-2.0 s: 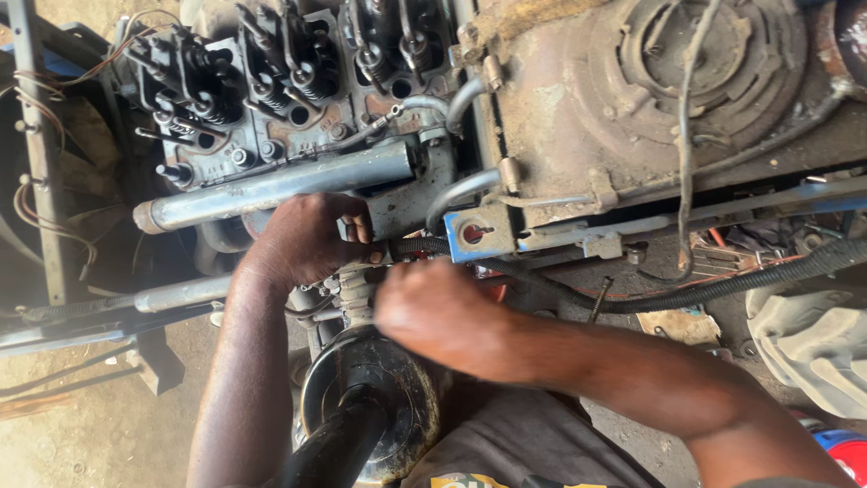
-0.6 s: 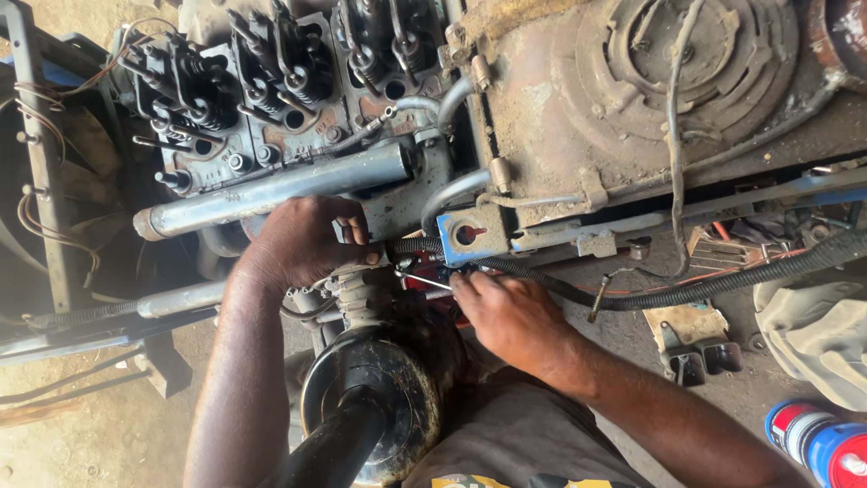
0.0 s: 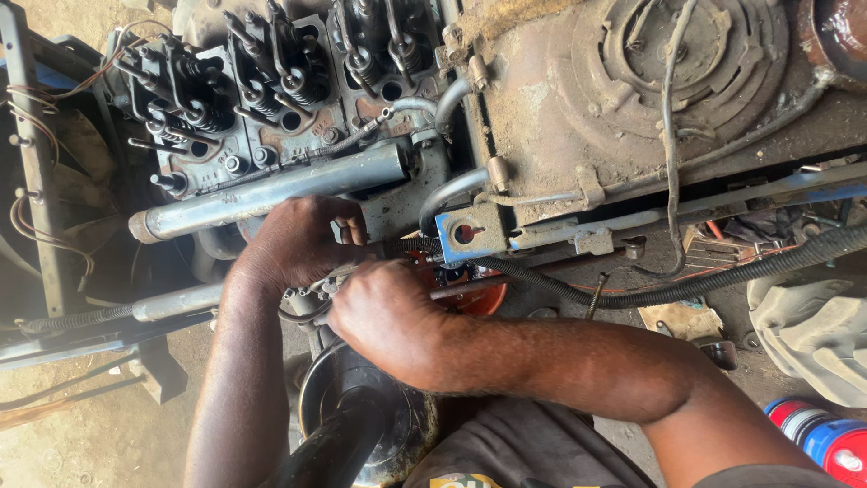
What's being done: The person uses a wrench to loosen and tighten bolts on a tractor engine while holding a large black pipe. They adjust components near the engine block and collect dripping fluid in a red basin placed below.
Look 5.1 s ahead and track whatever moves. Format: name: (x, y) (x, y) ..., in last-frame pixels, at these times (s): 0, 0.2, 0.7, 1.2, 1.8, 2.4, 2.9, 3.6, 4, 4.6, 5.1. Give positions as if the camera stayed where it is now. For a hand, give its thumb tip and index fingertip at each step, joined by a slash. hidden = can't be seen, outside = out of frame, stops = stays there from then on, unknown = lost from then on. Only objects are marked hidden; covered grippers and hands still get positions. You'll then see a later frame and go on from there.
silver combination wrench: (425, 280) (424, 279) (421, 277) (426, 271) (432, 280) (426, 280) (420, 280) (419, 273) (412, 265) (414, 265) (448, 331)
left hand: (370, 251)/(358, 236) (368, 253)/(355, 237) (365, 253)/(356, 237) (367, 255)/(357, 238) (367, 254)/(353, 237) (365, 254)/(353, 234) outside/(267, 449) outside/(290, 452) outside/(264, 451) outside/(245, 453) (323, 467)/(272, 443)
right hand: (385, 313)/(395, 307) (393, 312)/(403, 294) (453, 288)/(451, 277) (445, 280)/(445, 274) (459, 297)/(472, 296) (393, 291)/(412, 289) (443, 290)/(459, 288) (446, 274)/(450, 273) (448, 269)/(435, 250) (438, 269)/(442, 268) (449, 273)/(449, 271)

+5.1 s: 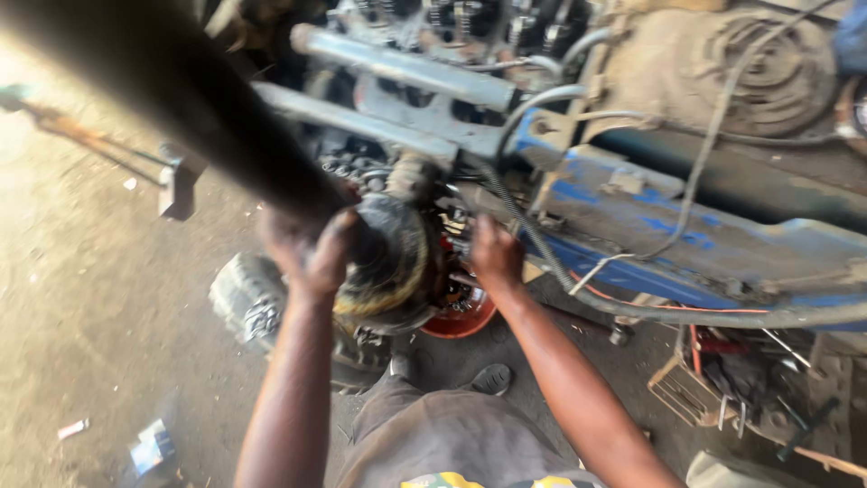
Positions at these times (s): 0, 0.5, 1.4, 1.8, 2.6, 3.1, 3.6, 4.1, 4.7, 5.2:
silver combination wrench: (452, 257) (443, 325) (275, 264) (350, 192) (389, 167) (377, 170) (386, 170) (401, 154) stops
left hand: (347, 210)/(320, 180) (283, 277)/(259, 236) (263, 275)/(277, 273) (338, 197)/(346, 188) (379, 172)/(384, 171) (363, 177)/(374, 173) (387, 180)/(394, 182) (408, 163)/(403, 169) stops
right hand: (478, 222)/(478, 223) (441, 342)/(430, 336) (299, 250)/(342, 233) (371, 214)/(424, 240) (326, 208)/(380, 209) (329, 206)/(381, 214) (353, 212)/(405, 225) (348, 210)/(402, 214) (350, 211)/(414, 218) (351, 211)/(404, 212)

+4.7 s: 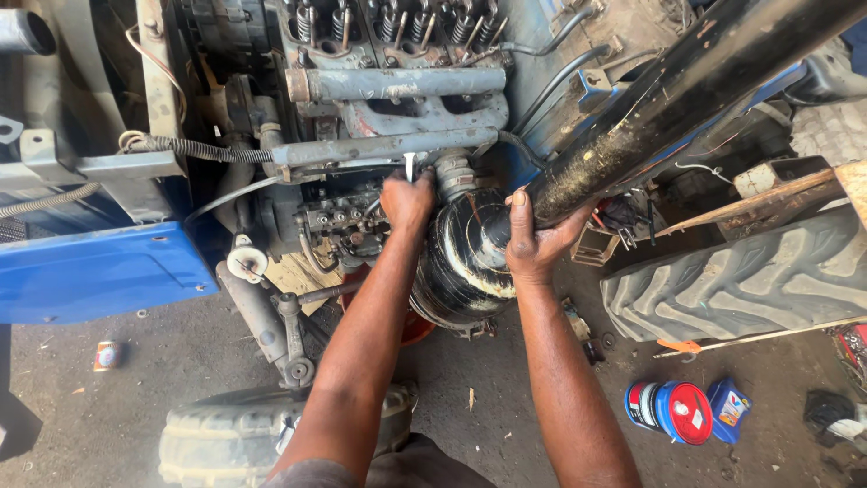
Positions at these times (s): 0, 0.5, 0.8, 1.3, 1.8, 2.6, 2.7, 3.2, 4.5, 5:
silver combination wrench: (409, 169) (410, 169) (410, 169) (410, 168) (410, 189) (419, 190) (418, 188) (397, 188) (393, 210) (404, 201)
left hand: (428, 171)/(413, 178) (427, 171)/(413, 179) (428, 170)/(417, 178) (429, 171)/(410, 173) (401, 208)/(401, 201) (417, 189)/(420, 185) (413, 191)/(417, 188) (376, 206)/(375, 208) (379, 224)/(375, 216) (394, 212)/(391, 205)

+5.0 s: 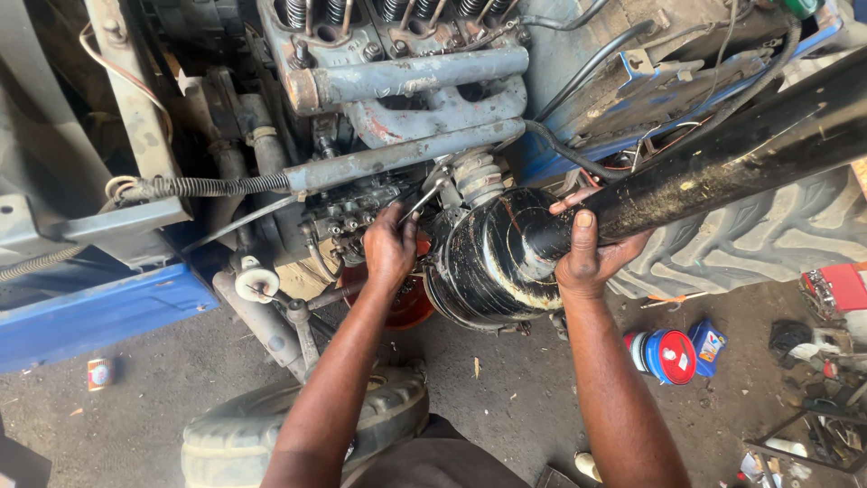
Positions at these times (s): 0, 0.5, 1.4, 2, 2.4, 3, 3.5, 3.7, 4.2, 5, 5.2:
silver combination wrench: (421, 202) (429, 194) (434, 188) (429, 183) (429, 186) (428, 188) (416, 186) (419, 185) (422, 201) (427, 192) (425, 194)
left hand: (412, 215)/(407, 207) (421, 211)/(419, 201) (430, 201)/(431, 191) (420, 198)/(422, 190) (422, 193)/(419, 194) (414, 196)/(417, 208) (415, 188)/(402, 202) (408, 210)/(393, 205) (407, 223)/(403, 218) (422, 205)/(419, 204) (416, 208)/(417, 206)
right hand: (585, 213)/(645, 178) (584, 213)/(639, 181) (585, 214)/(641, 179) (583, 213)/(643, 179) (583, 215)/(634, 181) (580, 215)/(621, 180) stops

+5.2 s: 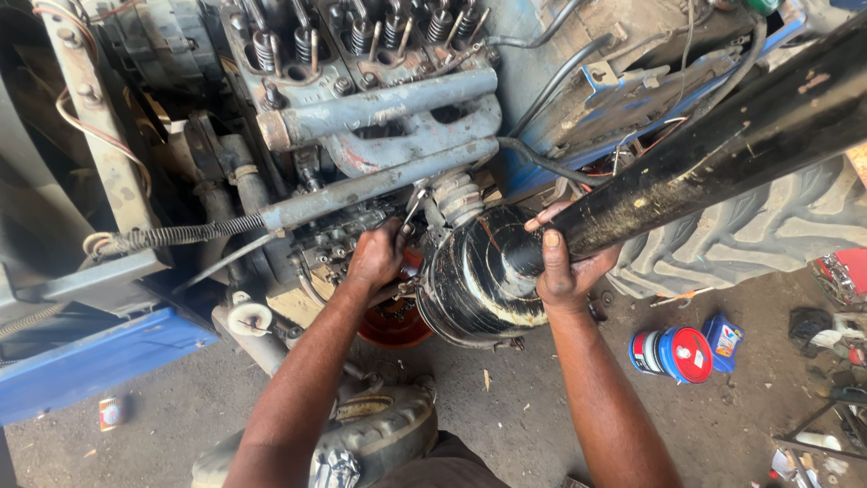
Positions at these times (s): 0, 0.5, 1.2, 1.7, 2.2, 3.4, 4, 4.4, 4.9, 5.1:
silver combination wrench: (409, 216) (413, 214) (409, 213) (360, 344) (339, 469) (490, 408) (526, 400) (595, 426) (641, 339) (639, 303)
left hand: (401, 231)/(403, 228) (408, 224)/(410, 237) (401, 226)/(398, 238) (357, 364)/(357, 370) outside outside (420, 464)/(424, 445) (467, 352)/(478, 340) (473, 349)/(482, 334) (470, 341)/(480, 332)
right hand: (552, 231)/(591, 193) (548, 235)/(577, 199) (551, 231)/(603, 190) (549, 218)/(614, 183) (468, 418)/(476, 399) (506, 427)/(512, 439) (533, 412)/(531, 415) (598, 438)/(599, 449) (645, 348)/(642, 346) (643, 314)/(640, 312)

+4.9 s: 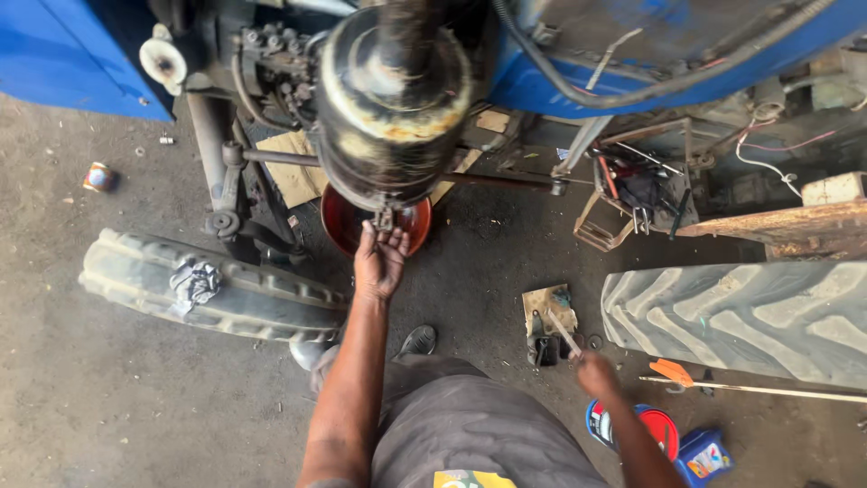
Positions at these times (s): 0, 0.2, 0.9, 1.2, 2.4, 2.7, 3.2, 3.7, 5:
silver combination wrench: (565, 335) (584, 298) (532, 357) (515, 357) (662, 199) hidden hidden hidden hidden
left hand: (361, 217)/(382, 213) (364, 209)/(381, 210) (374, 219)/(386, 214) (386, 209)/(392, 212) (357, 231)/(371, 223) (364, 232)/(369, 223) (385, 232)/(377, 215) (364, 216)/(374, 209) (361, 210)/(361, 201)
right hand: (563, 344)/(564, 344) (580, 309)/(581, 309) (531, 367)/(535, 371) (518, 370)/(523, 371) (650, 201)/(642, 201) (635, 176)/(632, 175) (596, 253)/(595, 252) (573, 263)/(568, 257) (513, 220)/(508, 209)

